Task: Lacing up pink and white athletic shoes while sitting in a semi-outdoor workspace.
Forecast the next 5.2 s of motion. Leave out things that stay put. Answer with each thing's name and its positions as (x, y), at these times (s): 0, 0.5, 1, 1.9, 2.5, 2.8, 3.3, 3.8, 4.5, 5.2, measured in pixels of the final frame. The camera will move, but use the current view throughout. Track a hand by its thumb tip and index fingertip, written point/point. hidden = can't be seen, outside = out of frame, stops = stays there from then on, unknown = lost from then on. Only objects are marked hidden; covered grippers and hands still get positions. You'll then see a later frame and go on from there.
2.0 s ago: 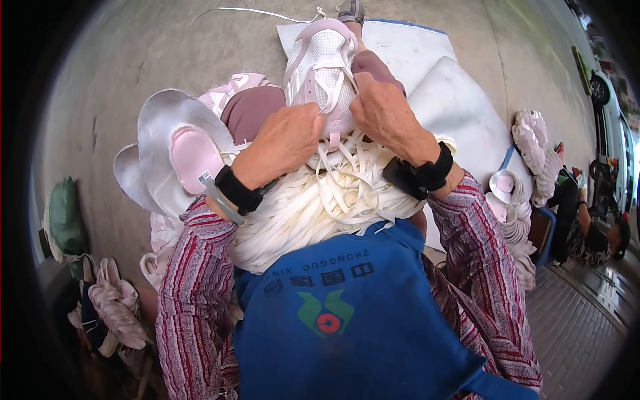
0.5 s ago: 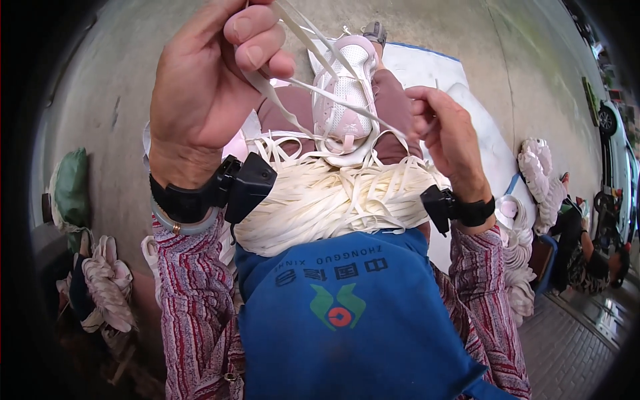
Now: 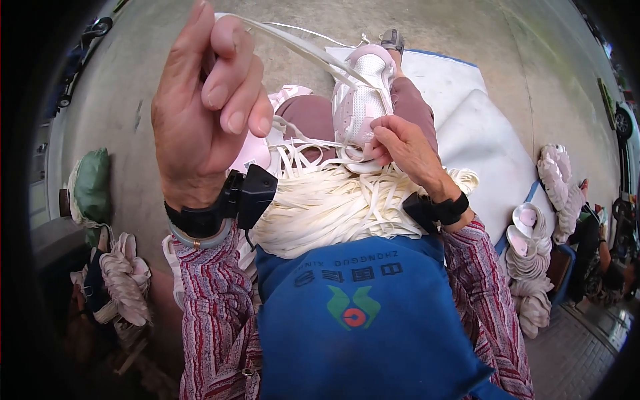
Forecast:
flat white shoelace: (305, 48) (252, 50) (213, 60) (404, 6) (408, 49) (450, 31) (552, 112) (557, 116) (559, 144) (360, 139)
left hand: (195, 15)/(215, 54) (111, 49)/(144, 102) unknown
right hand: (377, 129)/(370, 132) (383, 123)/(382, 123) (328, 97)/(322, 74) (496, 17)/(451, 3) (476, 79)/(464, 72) (549, 51)/(510, 37) unknown

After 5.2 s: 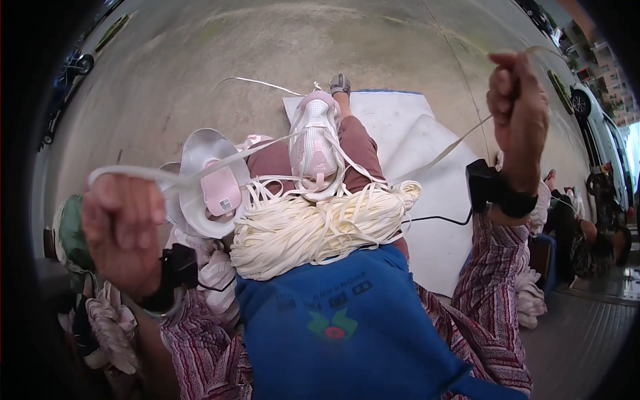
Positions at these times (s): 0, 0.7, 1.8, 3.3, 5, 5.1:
flat white shoelace: (280, 140) (255, 160) (316, 127) (318, 127) (302, 168) (300, 178)
left hand: (95, 202)/(117, 209) (110, 205)/(116, 186) (305, 128)/(303, 124) (284, 147)/(286, 143) (294, 173)/(293, 163) (297, 185)/(292, 175)
right hand: (532, 61)/(497, 61) (330, 132)/(334, 132) (335, 130)/(339, 130) (342, 142)/(345, 136) (306, 177)/(305, 168) (305, 183)/(301, 177)

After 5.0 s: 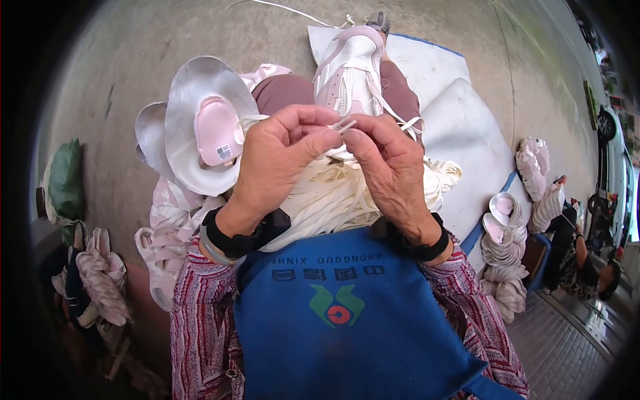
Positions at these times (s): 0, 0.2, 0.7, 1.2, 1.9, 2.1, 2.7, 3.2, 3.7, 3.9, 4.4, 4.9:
flat white shoelace: (342, 125) (337, 138) (441, 112) (493, 155) (356, 97) (351, 104) (375, 106) (376, 103) (340, 74) (338, 73) (340, 79) (323, 83)
left hand: (331, 131)/(329, 115) (333, 149)/(326, 131) (332, 164)/(331, 164) (378, 74)/(399, 97) (344, 105)/(353, 123) (351, 116)/(357, 138) (404, 137)/(408, 166) (397, 137)/(397, 173) (205, 99)/(211, 113) (112, 143)/(112, 146) (63, 245)/(64, 225) (213, 94)/(223, 88)
right hand: (346, 139)/(344, 125) (344, 147)/(338, 137) unknown

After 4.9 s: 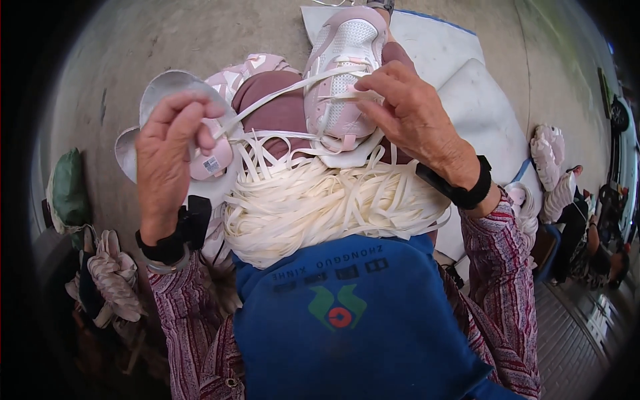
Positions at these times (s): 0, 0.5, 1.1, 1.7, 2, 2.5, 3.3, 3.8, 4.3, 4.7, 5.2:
pink and white shoe upper: (343, 80) (343, 80) (345, 79) (344, 79) (338, 80) (348, 76) (348, 81) (347, 75) (350, 69) (356, 70) (350, 76)
flat white shoelace: (310, 80) (339, 71) (345, 70) (345, 69) (339, 69) (353, 63) (340, 66) (340, 68) (357, 65) (359, 65) (340, 88)
left hand: (182, 111)/(195, 99) (307, 86)/(303, 92) (311, 66)/(307, 80) (313, 66)/(305, 75) (315, 72)/(305, 75) (319, 94)/(317, 66) (305, 82)/(309, 78) (322, 92)/(320, 77) (336, 101)/(326, 66) (328, 93)/(329, 73) (328, 97)/(331, 118)
right hand: (371, 100)/(369, 88) (390, 92)/(388, 90) (383, 79)/(381, 76) (374, 74)/(375, 71) (372, 76)/(377, 71) (376, 93)/(374, 84) (382, 89)/(381, 82) (341, 132)/(339, 125) (350, 84)/(354, 80) (339, 80)/(345, 75) (362, 167)/(368, 174)

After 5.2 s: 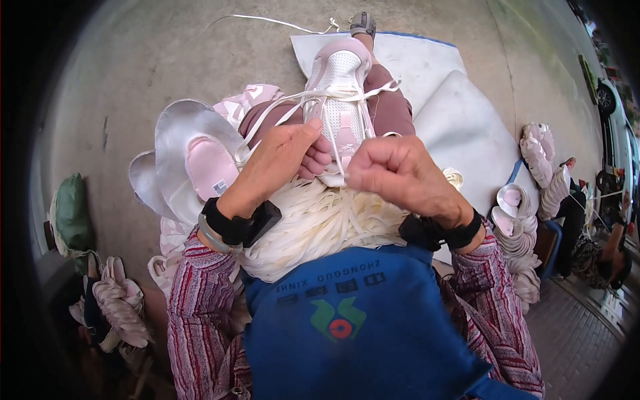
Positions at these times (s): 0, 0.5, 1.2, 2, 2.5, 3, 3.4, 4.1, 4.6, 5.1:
flat white shoelace: (330, 115) (362, 162) (386, 150) (357, 150) (360, 163) (332, 123) (330, 115) (369, 141) (322, 113) (330, 109)
left hand: (321, 123)/(325, 142) (407, 201)/(393, 218) (365, 166)/(361, 170) (331, 88)/(330, 95) (309, 99)/(305, 106) (334, 123)/(337, 132) (308, 127)/(313, 117) (390, 186)/(376, 205) (171, 179)/(175, 200) (89, 241)/(88, 234)
right hand: (352, 183)/(358, 189) (424, 206)/(407, 221) (409, 194)/(399, 206) (356, 197)/(344, 208) (395, 207)/(385, 223) (326, 219)/(334, 211) (365, 123)/(356, 106) (345, 144)/(329, 151) (397, 125)/(392, 139) (428, 116)/(425, 125)

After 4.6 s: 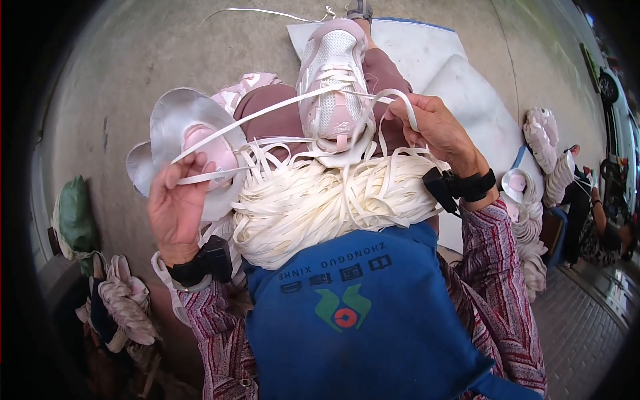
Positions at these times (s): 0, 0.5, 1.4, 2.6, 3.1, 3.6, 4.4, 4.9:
flat white shoelace: (315, 94) (324, 91) (336, 93) (344, 81) (344, 87) stops
left hand: (166, 170)/(170, 191) (90, 241)/(89, 235) (299, 83)/(293, 86) (287, 98)/(286, 102) (295, 91)/(297, 98) (295, 91)/(297, 96) (304, 90)/(302, 95) (301, 89)/(297, 87)
right hand: (393, 105)/(390, 119) (426, 96)/(423, 106) (373, 98)/(375, 108) (412, 111)/(408, 117) (384, 146)/(379, 136) (403, 111)/(405, 113) (388, 111)/(386, 106) (402, 129)/(399, 126)

